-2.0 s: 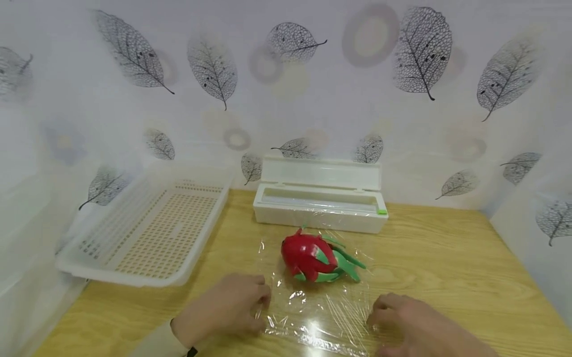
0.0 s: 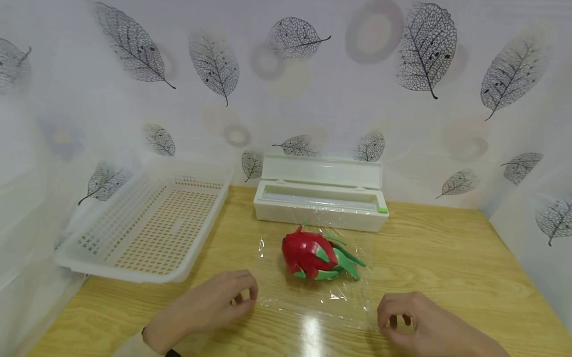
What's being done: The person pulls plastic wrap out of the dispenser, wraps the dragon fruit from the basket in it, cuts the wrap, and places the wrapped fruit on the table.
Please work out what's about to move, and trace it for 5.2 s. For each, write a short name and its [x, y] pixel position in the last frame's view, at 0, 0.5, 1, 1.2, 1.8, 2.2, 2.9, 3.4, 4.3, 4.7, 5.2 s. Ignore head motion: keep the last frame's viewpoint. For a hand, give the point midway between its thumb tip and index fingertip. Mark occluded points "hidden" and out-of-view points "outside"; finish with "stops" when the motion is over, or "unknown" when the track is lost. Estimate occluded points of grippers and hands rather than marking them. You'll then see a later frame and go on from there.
clear plastic wrap sheet: [316, 275] [317, 269] [317, 267] [318, 264] [321, 254] stops
left hand: [253, 306] [256, 307] [258, 305] [258, 288] [260, 267] [261, 257] [258, 270] [256, 280] [268, 268] [273, 279] [271, 270]
right hand: [384, 335] [390, 322] [398, 322] [396, 317] [397, 291] [399, 282] [396, 290] [392, 293] [399, 294] stops

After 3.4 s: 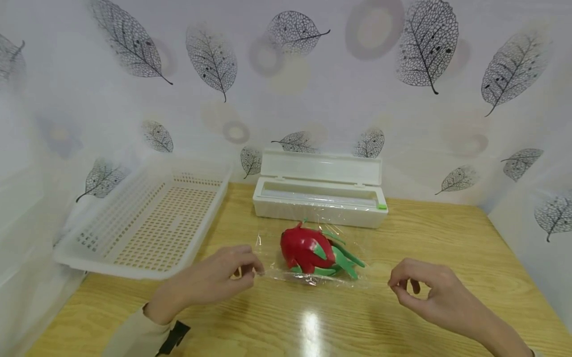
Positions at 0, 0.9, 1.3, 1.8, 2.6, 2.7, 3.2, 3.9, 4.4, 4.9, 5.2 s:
left hand: [256, 278] [267, 265] [272, 276] [271, 267] [268, 254] [267, 252] [269, 244] [270, 236] [270, 236] [269, 236] [271, 231]
right hand: [391, 290] [398, 291] [397, 292] [396, 292] [394, 290] [393, 291] [392, 283] [393, 264] [376, 262] [376, 255] [378, 251]

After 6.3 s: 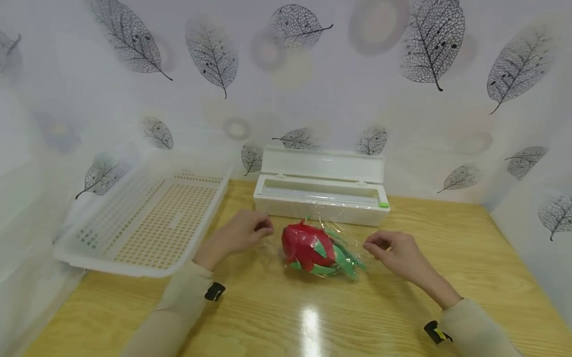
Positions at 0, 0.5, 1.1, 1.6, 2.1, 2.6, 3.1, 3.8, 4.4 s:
left hand: [272, 234] [272, 244] [269, 240] [270, 239] [268, 240] [269, 240] [270, 242] [261, 235] [263, 258]
right hand: [366, 248] [358, 248] [369, 230] [363, 235] [373, 237] [369, 251] [361, 258] [360, 254] [359, 264]

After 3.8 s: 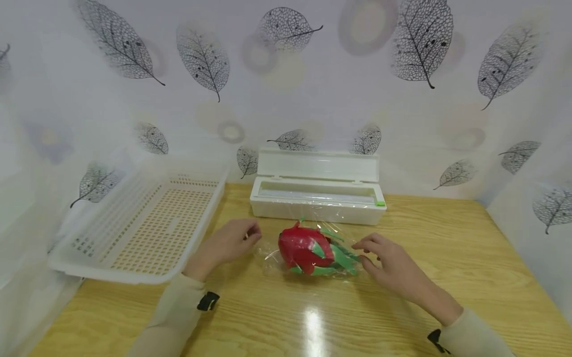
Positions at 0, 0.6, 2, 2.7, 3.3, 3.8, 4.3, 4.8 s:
red and green dragon fruit: [312, 250] [312, 250] [312, 250] [314, 249] [313, 247] [313, 242] [312, 237] [312, 236]
clear plastic wrap sheet: [314, 247] [314, 248] [314, 248] [315, 247] [315, 245] [315, 240] [315, 235] [315, 234]
left hand: [258, 237] [260, 260] [265, 252] [295, 265] [295, 245] [298, 237] [298, 231] [298, 230]
right hand: [356, 254] [356, 264] [354, 259] [346, 265] [346, 256] [346, 251] [347, 243] [347, 239]

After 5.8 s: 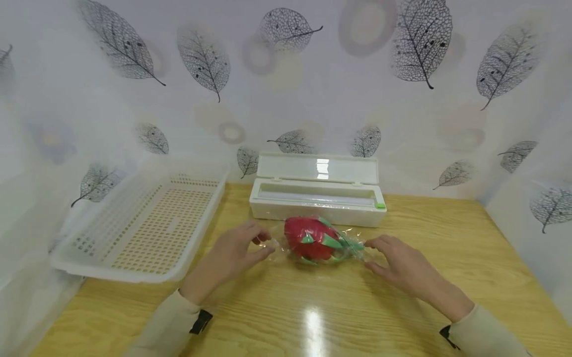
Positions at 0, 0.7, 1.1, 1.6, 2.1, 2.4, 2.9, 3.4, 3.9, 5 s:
left hand: [271, 245] [273, 252] [277, 247] [271, 250] [270, 233] [277, 226] [281, 229] [272, 227] [273, 222] [310, 236]
right hand: [366, 255] [362, 255] [359, 254] [359, 252] [358, 250] [356, 251] [355, 252] [356, 250] [356, 250] [384, 220]

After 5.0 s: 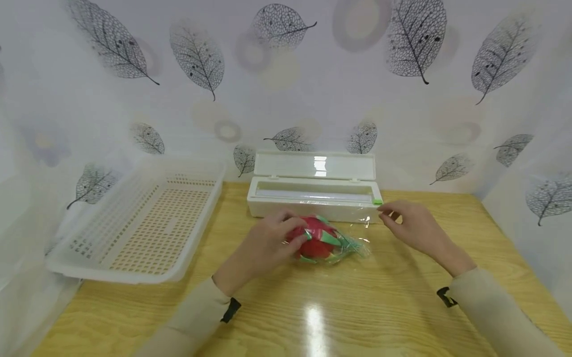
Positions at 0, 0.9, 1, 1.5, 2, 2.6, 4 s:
clear plastic wrap sheet: [319, 237] [335, 240] [337, 240] [335, 239] [332, 238] [336, 238] [338, 238]
left hand: [307, 234] [369, 199] [371, 199] [372, 199] [366, 198] [373, 201] [371, 203]
right hand: [381, 216] [382, 204] [384, 206] [374, 218] [372, 218] [375, 222] [382, 207]

